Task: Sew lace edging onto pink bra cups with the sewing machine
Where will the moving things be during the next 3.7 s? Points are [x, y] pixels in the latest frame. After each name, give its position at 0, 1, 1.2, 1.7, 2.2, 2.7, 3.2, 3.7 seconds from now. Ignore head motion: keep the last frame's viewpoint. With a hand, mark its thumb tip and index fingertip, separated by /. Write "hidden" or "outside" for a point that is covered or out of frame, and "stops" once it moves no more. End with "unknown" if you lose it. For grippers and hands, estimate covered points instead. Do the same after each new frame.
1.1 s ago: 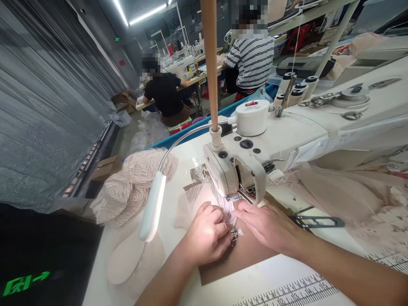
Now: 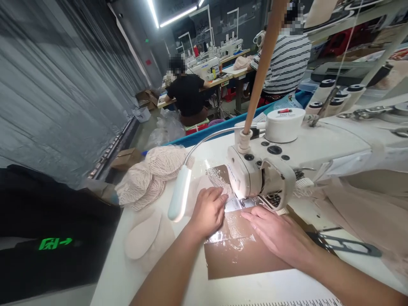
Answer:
pink bra cup with lace: [206, 187] [194, 194] stops
pink bra cup with lace: [145, 235] [170, 298] outside [256, 265] [249, 256] [241, 245] [238, 243] [233, 234]
left hand: [222, 205]/[229, 197] [160, 275]/[160, 267] [228, 268]/[228, 245] [236, 224]/[241, 223] [245, 233]/[241, 209] [238, 226]/[241, 210] [247, 235]/[247, 222] [235, 222]/[240, 212]
right hand: [258, 221]/[241, 215] [255, 223]/[244, 218] [260, 221]/[250, 220] [259, 230]/[264, 243] [254, 219]/[247, 216] [259, 218]/[248, 214] [262, 220]/[257, 229] [263, 217]/[246, 215]

